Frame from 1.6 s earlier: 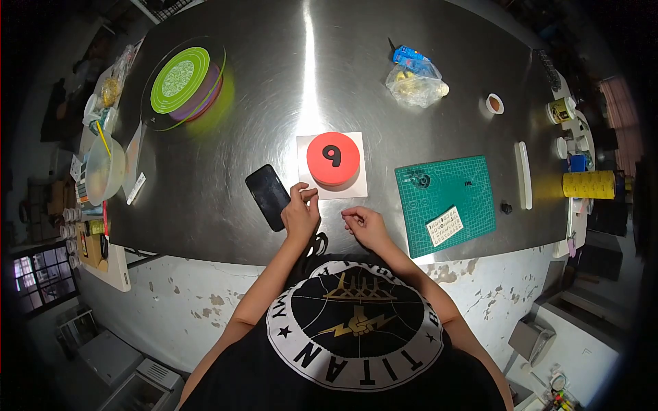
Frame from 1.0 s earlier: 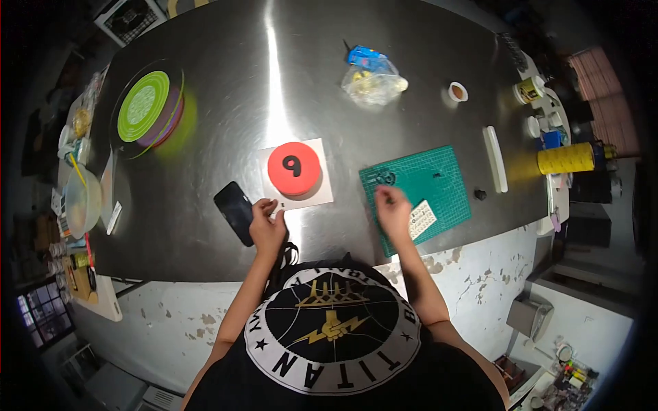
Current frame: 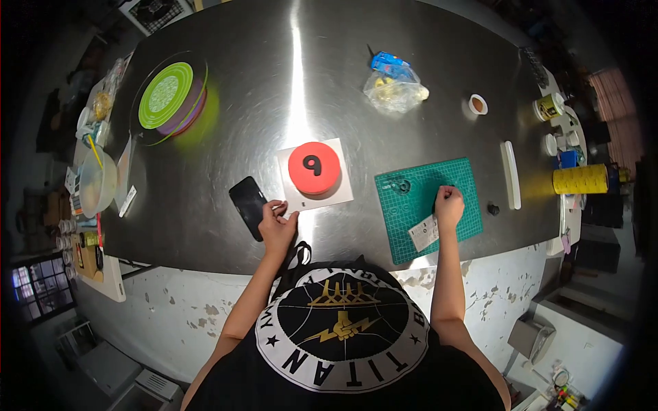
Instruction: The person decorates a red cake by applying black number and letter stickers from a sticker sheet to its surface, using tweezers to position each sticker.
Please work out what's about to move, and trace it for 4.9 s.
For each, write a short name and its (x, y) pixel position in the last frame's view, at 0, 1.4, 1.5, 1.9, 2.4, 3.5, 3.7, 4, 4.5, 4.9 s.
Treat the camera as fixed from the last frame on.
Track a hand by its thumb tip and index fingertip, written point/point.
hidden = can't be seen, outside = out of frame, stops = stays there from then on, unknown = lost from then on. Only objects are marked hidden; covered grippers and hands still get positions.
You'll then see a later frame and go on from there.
left hand: (296, 212)/(278, 204) (309, 222)/(309, 218) (313, 221)/(312, 218) (317, 218)/(315, 214) (319, 218)/(315, 215) (319, 217)/(314, 215) (318, 218)/(313, 217) (320, 219)/(310, 223) stops
right hand: (440, 188)/(441, 190) (332, 202)/(335, 201) (332, 200)/(336, 200) (332, 198)/(337, 198) (332, 199)/(337, 200) (334, 199)/(338, 201) (359, 200)/(364, 200) (445, 192)/(450, 190) (452, 188)/(455, 187) (442, 187)/(446, 189)

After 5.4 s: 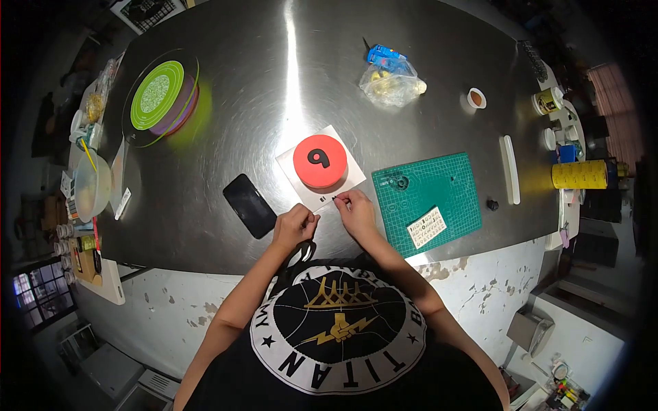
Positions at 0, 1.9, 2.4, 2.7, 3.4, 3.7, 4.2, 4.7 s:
right hand: (338, 201)/(341, 200) (334, 201)/(334, 197) (333, 202)/(334, 197) (336, 200)/(337, 196) (333, 198)/(336, 197) (333, 196)/(338, 199) (335, 197)/(341, 201) (455, 184)/(459, 183)

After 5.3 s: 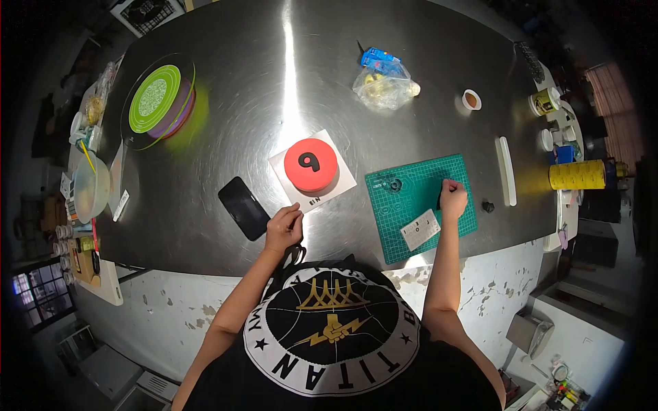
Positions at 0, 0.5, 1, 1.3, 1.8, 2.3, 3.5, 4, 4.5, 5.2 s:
white alphabet letter sheet: (421, 229) (421, 229) (421, 229) (421, 229) (421, 229) (421, 229) (416, 222) (422, 222) (410, 223) (401, 222)
small black letter G: (386, 191) (326, 200) (324, 197) stops
left hand: (299, 215)/(299, 211) (300, 215)/(299, 211) (300, 215)/(300, 212) (301, 216)/(304, 206) (301, 217)/(307, 206) (301, 222)/(304, 219) (418, 229)/(415, 223) (420, 224)/(419, 217) (412, 226)/(408, 219) (331, 243)/(332, 233)
right hand: (445, 180)/(448, 183) (329, 202)/(333, 203) (330, 198)/(333, 196) (329, 196)/(333, 195) (327, 196)/(332, 196) (360, 209)/(364, 207) (444, 219)/(449, 209) (432, 224)/(436, 218) (425, 220)/(426, 215) (336, 197)/(339, 196)

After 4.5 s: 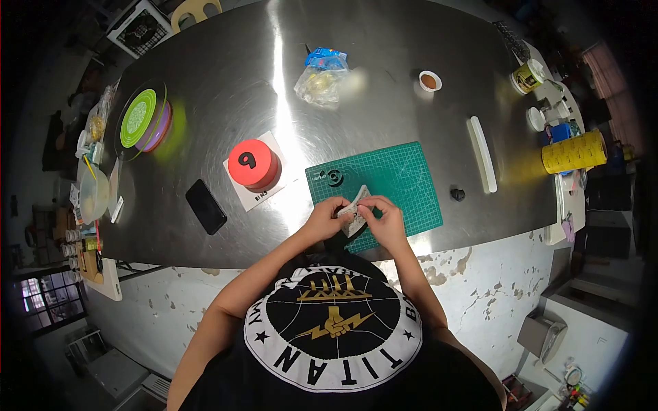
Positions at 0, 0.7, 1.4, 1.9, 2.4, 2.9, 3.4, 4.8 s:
left hand: (352, 217)/(350, 210) (275, 236)/(278, 227) (257, 237)/(264, 229) stops
right hand: (361, 208)/(362, 203) (275, 192)/(280, 190) (279, 190)/(282, 190) (273, 188)/(278, 185) (283, 190)/(285, 183) (275, 191)/(277, 188) (274, 192)/(275, 189) (361, 211)/(360, 205)

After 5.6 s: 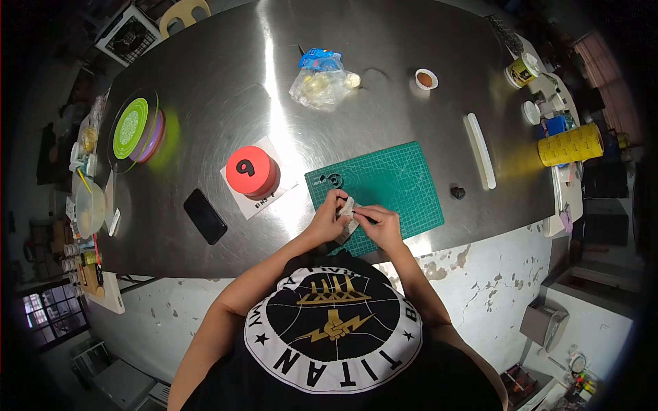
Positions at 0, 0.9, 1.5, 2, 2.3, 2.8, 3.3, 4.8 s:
small black letter L: (354, 212) (293, 196) (276, 193) (282, 188) (283, 187) (280, 189) (274, 193) (275, 193)
left hand: (348, 217)/(345, 197) (283, 233)/(283, 232) (264, 236)/(265, 235) (262, 236)/(263, 235) (262, 236)/(263, 235) (262, 235)/(263, 234) (262, 236)/(262, 235) (306, 238)/(308, 230)
right hand: (357, 216)/(358, 209) (296, 199)/(298, 195) (279, 197)/(281, 193) (285, 191)/(285, 187) (286, 191)/(284, 185) (284, 190)/(285, 188) (277, 195)/(278, 193) (351, 215)/(353, 208)

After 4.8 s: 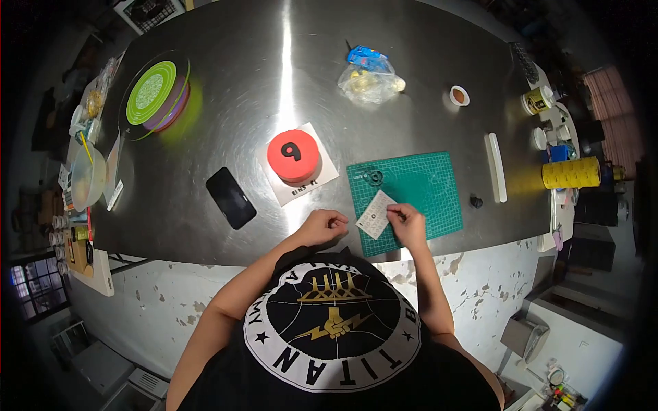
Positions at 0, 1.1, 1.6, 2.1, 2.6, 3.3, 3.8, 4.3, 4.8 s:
small black letter I: hidden hidden hidden (372, 221) (369, 221) (362, 219) (347, 214) (330, 190) (320, 180)
left hand: (344, 230)/(345, 222) (361, 225)/(356, 214) (361, 225)/(358, 219) (363, 224)/(359, 220) (366, 221)/(368, 220) (360, 219)/(361, 218) (343, 216)/(345, 213) (327, 223)/(326, 220) (317, 226)/(316, 224)
right hand: (391, 212)/(392, 206) (370, 228)/(372, 222) (369, 228)/(372, 224) (373, 224)/(372, 221) (371, 226)/(368, 226) (364, 223)/(361, 223) (349, 219)/(346, 216) (331, 195)/(334, 194) (323, 183)/(326, 184)

